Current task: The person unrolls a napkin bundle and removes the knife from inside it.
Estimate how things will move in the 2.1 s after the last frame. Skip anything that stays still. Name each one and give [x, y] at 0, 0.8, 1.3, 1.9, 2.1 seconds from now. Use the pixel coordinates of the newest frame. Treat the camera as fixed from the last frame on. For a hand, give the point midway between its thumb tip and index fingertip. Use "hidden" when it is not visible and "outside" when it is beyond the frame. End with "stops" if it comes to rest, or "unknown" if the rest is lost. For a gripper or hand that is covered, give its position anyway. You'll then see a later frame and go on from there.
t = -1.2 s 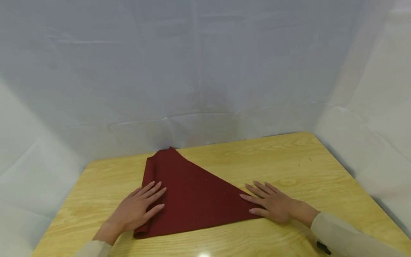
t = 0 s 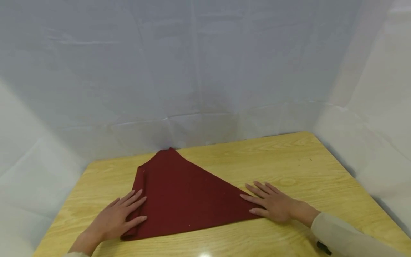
left hand: [144, 203] [144, 203] [153, 199] [141, 203] [139, 204]

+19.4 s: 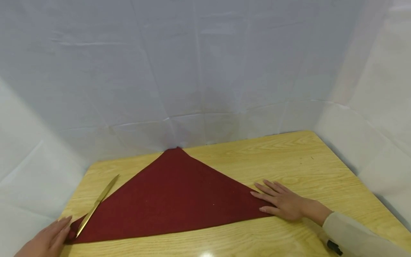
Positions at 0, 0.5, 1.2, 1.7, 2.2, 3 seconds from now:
left hand: [72, 219] [76, 213] [88, 208] [85, 213] [87, 218] [87, 217]

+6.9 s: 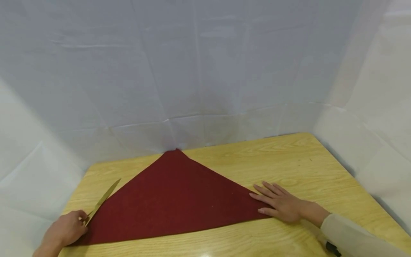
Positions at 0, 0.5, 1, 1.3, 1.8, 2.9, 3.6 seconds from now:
gold table knife: hidden hidden [96, 198] [94, 193] [93, 185] [96, 179] [103, 182]

